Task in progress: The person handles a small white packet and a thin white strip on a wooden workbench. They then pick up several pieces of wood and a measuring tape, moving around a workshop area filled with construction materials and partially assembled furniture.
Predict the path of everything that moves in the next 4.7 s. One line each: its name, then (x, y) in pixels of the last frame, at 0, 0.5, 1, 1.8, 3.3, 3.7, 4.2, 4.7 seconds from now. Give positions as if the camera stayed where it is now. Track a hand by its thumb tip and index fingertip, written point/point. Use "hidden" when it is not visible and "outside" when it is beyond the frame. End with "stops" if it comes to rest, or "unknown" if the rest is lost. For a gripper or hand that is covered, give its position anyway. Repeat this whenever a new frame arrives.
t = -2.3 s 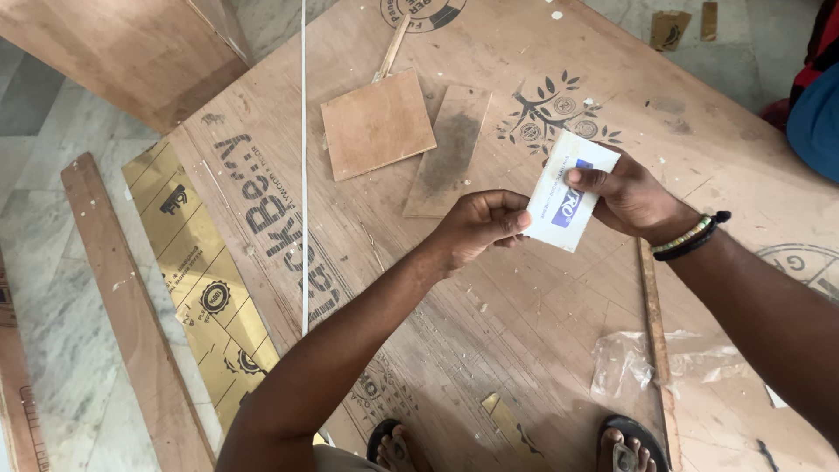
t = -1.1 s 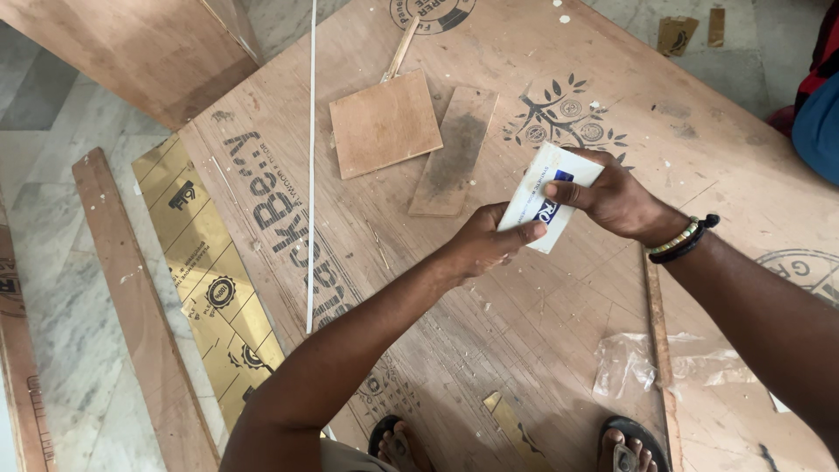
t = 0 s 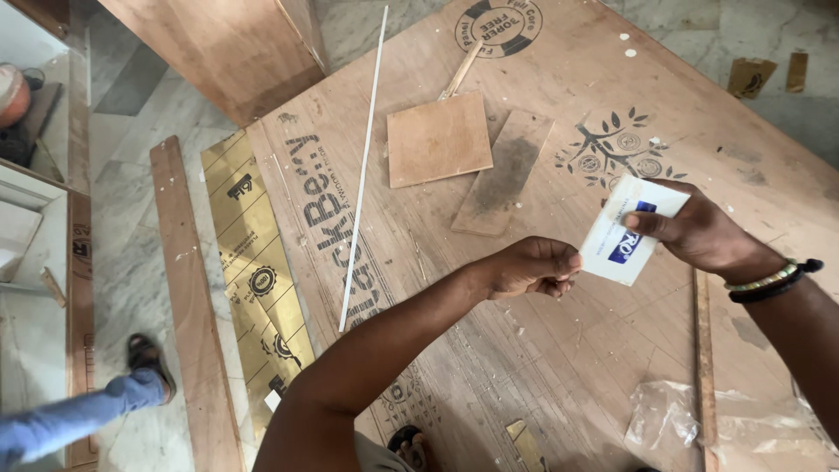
small white card with blue EURO logo: (632, 229) (621, 239) (616, 243) (561, 243) (629, 129) (670, 213) (712, 175) (639, 136)
left hand: (576, 260)/(572, 276) (562, 270)/(579, 279) (564, 271)/(568, 285) (513, 246)/(508, 248) (599, 122)/(601, 118) (627, 218)/(634, 214) (665, 169)/(645, 160) (606, 122)/(602, 127)
right hand: (626, 222)/(620, 213) (617, 233)/(612, 222) (611, 237)/(601, 228) (559, 234)/(562, 231) (619, 121)/(612, 99) (661, 232)/(647, 195) (680, 188)/(679, 149) (645, 136)/(618, 85)

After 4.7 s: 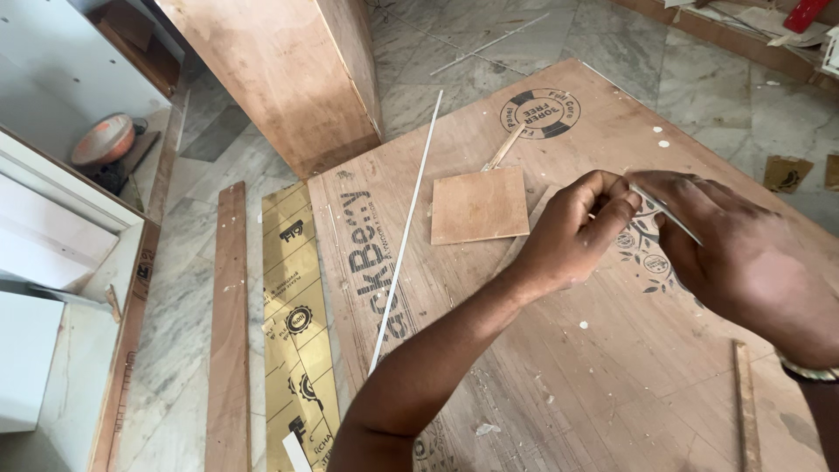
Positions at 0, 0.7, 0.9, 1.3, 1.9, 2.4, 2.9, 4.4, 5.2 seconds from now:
small white card with blue EURO logo: (666, 218) (671, 257) (679, 268) (702, 296) (718, 313) (663, 253) (672, 275) (618, 221) (587, 233)
left hand: (637, 204)/(634, 208) (652, 215)/(643, 208) (653, 229)/(660, 220) (657, 264)/(685, 248) (669, 261)/(682, 274) (637, 225)/(616, 233) (618, 238)/(620, 245) (594, 206)/(593, 226) (579, 219)/(579, 220)
right hand: (671, 218)/(647, 176) (666, 242)/(652, 181) (673, 249)/(652, 193) (692, 274)/(647, 231) (719, 275)/(661, 242) (657, 246)/(632, 201) (672, 250)/(640, 216) (623, 224)/(618, 191) (570, 208)/(581, 178)

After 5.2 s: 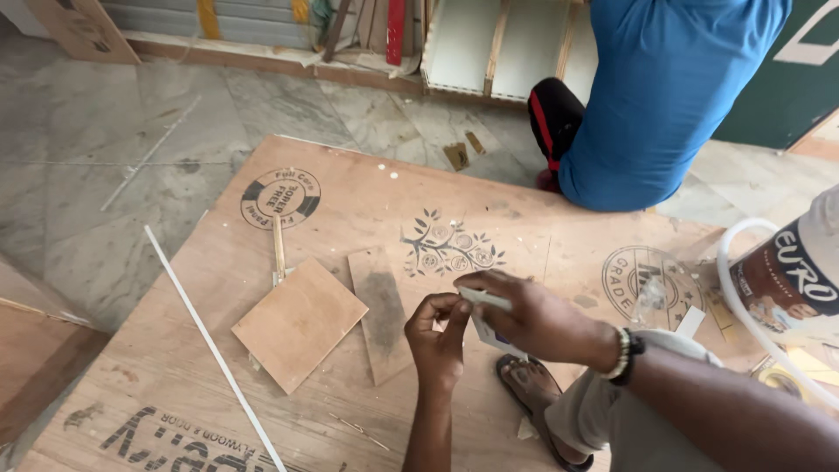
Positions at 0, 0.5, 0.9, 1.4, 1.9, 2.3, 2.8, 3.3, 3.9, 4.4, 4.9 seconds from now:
small white card with blue EURO logo: (492, 320) (495, 339) (452, 356) (500, 345) (469, 352) (461, 362) (489, 348) (499, 275) (467, 348) (474, 358) (468, 360)
left hand: (466, 307)/(463, 307) (467, 321)/(462, 317) (423, 341)/(416, 341) (472, 326)/(465, 326) (440, 336)/(432, 335) (433, 344)/(423, 344) (462, 332)/(453, 335) (488, 356)/(485, 359) (449, 332)/(433, 327) (444, 332)/(438, 328) (447, 340)/(432, 329)
right hand: (480, 317)/(459, 284) (487, 329)/(465, 303) (445, 352)/(417, 322) (494, 336)/(467, 307) (474, 356)/(435, 317) (466, 364)/(435, 321) (497, 345)/(458, 302) (503, 285)/(483, 241) (473, 349)/(434, 316) (482, 362)/(445, 319) (470, 359)/(456, 335)

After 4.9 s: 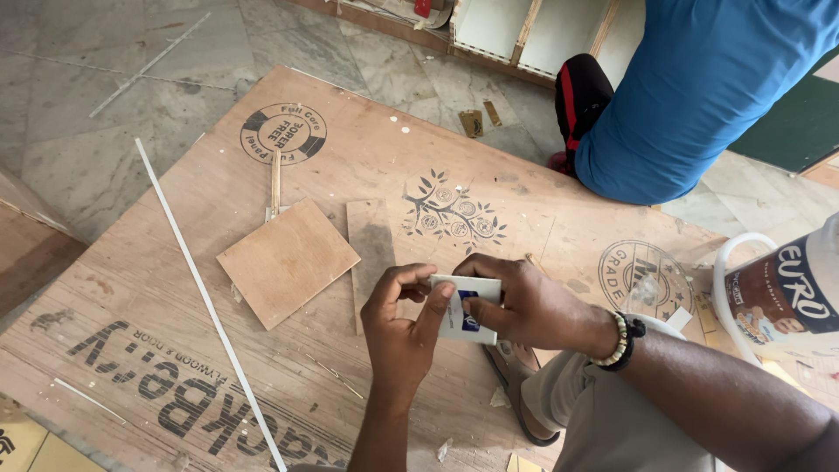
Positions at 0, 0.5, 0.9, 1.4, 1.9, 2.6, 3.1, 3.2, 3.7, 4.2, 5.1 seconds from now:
small white card with blue EURO logo: (467, 308) (503, 306) (492, 311) (494, 296) (490, 309) (493, 276) (495, 295) (496, 301) (490, 306) (476, 302) (481, 241)
left hand: (449, 283)/(433, 271) (467, 294)/(464, 288) (455, 307)/(455, 306) (468, 305)/(451, 308) (452, 277)/(442, 285) (460, 292)/(457, 283) (463, 296)/(460, 291) (466, 298)/(468, 294) (460, 302)/(452, 309) (444, 292)/(433, 299) (436, 292)/(438, 285)
right hand: (468, 308)/(456, 284) (475, 297)/(469, 281) (481, 301)/(473, 294) (485, 297)/(475, 285) (485, 295)/(463, 271) (496, 263)/(484, 273) (496, 286)/(487, 293) (498, 293)/(487, 297) (485, 303)/(478, 298) (470, 297)/(467, 296) (496, 236)/(487, 232)

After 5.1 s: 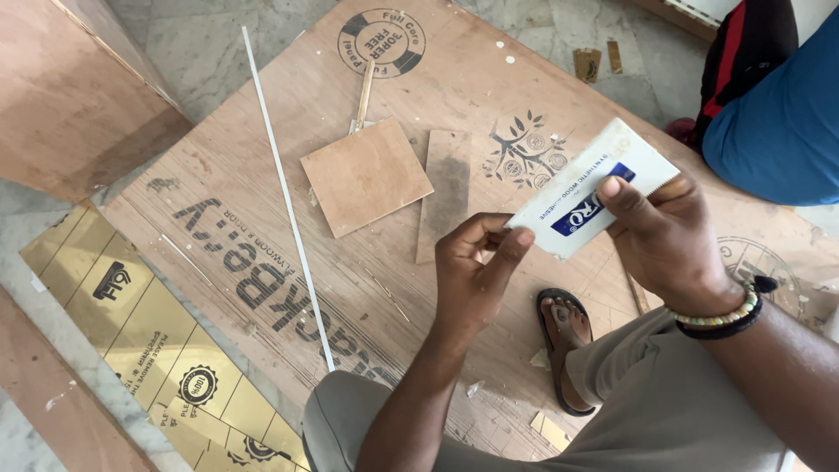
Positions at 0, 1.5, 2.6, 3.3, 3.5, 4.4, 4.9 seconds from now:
small white card with blue EURO logo: (593, 190) (589, 211) (565, 215) (571, 216) (572, 207) (571, 214) (561, 215)
left hand: (526, 234)/(527, 229) (517, 227)/(513, 226) (482, 227)/(500, 213) (511, 235)/(512, 233) (507, 218)/(507, 226) (501, 208)/(497, 195) (466, 211)/(462, 200)
right hand: (613, 188)/(603, 182) (592, 216)/(590, 204) (587, 241)/(577, 229) (603, 238)/(579, 216) (597, 234)/(584, 212) (588, 242)/(590, 228) (580, 240)/(580, 229)

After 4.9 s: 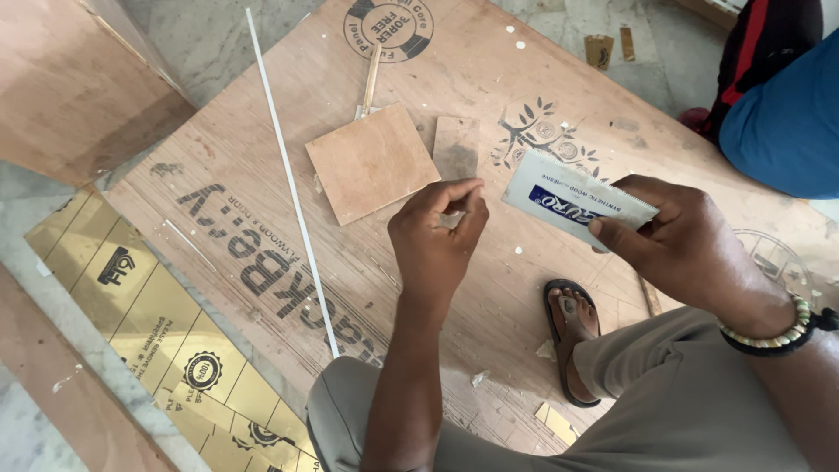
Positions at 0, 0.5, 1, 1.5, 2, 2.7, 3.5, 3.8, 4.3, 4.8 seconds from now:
small white card with blue EURO logo: (577, 201) (567, 210) (562, 204) (550, 231) (554, 232) (564, 241) (549, 214) (540, 231) (534, 238) (501, 210)
left hand: (478, 194)/(474, 183) (499, 207)/(495, 197) (441, 180)/(445, 179) (541, 226)/(533, 220) (551, 239)/(526, 227) (539, 229)/(552, 232) (544, 216)/(534, 204) (527, 222)/(512, 215) (554, 230)/(550, 230) (505, 197)/(507, 199)
right hand: (597, 226)/(595, 215) (582, 235)/(587, 220) (592, 231)/(592, 202) (601, 231)/(584, 230) (591, 243)/(589, 234) (587, 226)/(591, 222) (601, 211)/(596, 210) (584, 252)/(588, 260) (583, 236)/(595, 241) (576, 219)/(571, 195)

